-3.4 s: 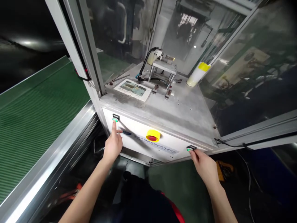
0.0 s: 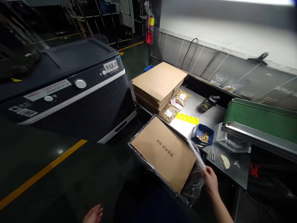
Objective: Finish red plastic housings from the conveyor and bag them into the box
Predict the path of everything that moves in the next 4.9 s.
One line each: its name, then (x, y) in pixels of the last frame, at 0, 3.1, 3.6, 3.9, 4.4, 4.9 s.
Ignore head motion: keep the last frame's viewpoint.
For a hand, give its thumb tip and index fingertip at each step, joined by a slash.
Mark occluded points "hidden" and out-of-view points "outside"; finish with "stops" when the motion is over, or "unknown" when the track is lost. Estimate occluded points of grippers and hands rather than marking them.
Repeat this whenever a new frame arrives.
clear plastic liner bag: (169, 160) (162, 156) (153, 169) (157, 149) (169, 139) (170, 141)
right hand: (199, 166)/(199, 167) (202, 196)/(202, 198) (230, 222)/outside (218, 168)/(216, 169) (168, 149)/(170, 148) (172, 144)/(175, 139)

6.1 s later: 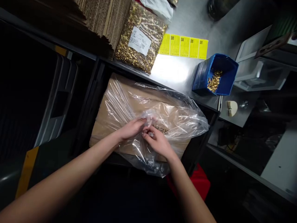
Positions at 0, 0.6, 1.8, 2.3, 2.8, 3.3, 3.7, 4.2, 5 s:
clear plastic liner bag: (148, 123) (147, 125) (142, 125) (144, 122) (148, 122) (148, 120) (147, 120) (142, 122) (139, 122)
right hand: (143, 136)/(143, 134) (161, 148)/(152, 149) (158, 152)/(161, 154) (156, 134)/(157, 144) (165, 121)/(169, 123) (160, 130)/(158, 136) (166, 135)/(164, 121) (163, 137)/(163, 134) (153, 133)/(151, 131)

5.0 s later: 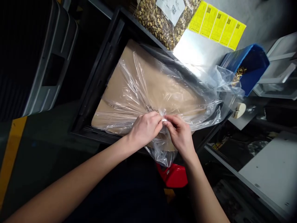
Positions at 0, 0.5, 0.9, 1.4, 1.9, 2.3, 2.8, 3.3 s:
clear plastic liner bag: (157, 105) (161, 105) (159, 104) (160, 104) (160, 102) (170, 102) (180, 115) (167, 118)
black plastic crate with cardboard-covered contents: (151, 94) (151, 94) (151, 94) (151, 94) (151, 94) (151, 94) (151, 94) (157, 114)
left hand: (162, 122)/(162, 123) (164, 123)/(167, 121) (154, 122)/(155, 125) (151, 148)/(160, 134) (166, 123)/(167, 124) (170, 124)/(180, 120) (181, 134)/(190, 126) (116, 75)/(99, 71)
right hand: (165, 121)/(162, 118) (170, 125)/(170, 130) (170, 119)/(169, 120) (218, 97)/(245, 85) (162, 145)/(163, 134) (169, 121)/(170, 120) (208, 137)/(212, 135) (199, 133)/(194, 134)

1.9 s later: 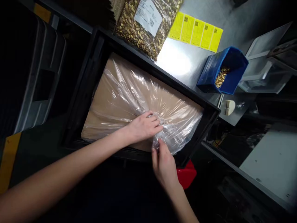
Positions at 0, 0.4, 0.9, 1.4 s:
clear plastic liner bag: (146, 110) (155, 110) (167, 121) (157, 124)
black plastic crate with cardboard-covered contents: (140, 109) (140, 109) (140, 109) (148, 121)
left hand: (157, 129)/(158, 129) (161, 129)/(170, 124) (171, 139)/(179, 130) (103, 88)/(86, 86)
right hand: (155, 152)/(156, 140) (160, 126)/(162, 125) (200, 138)/(205, 135) (193, 134)/(188, 135)

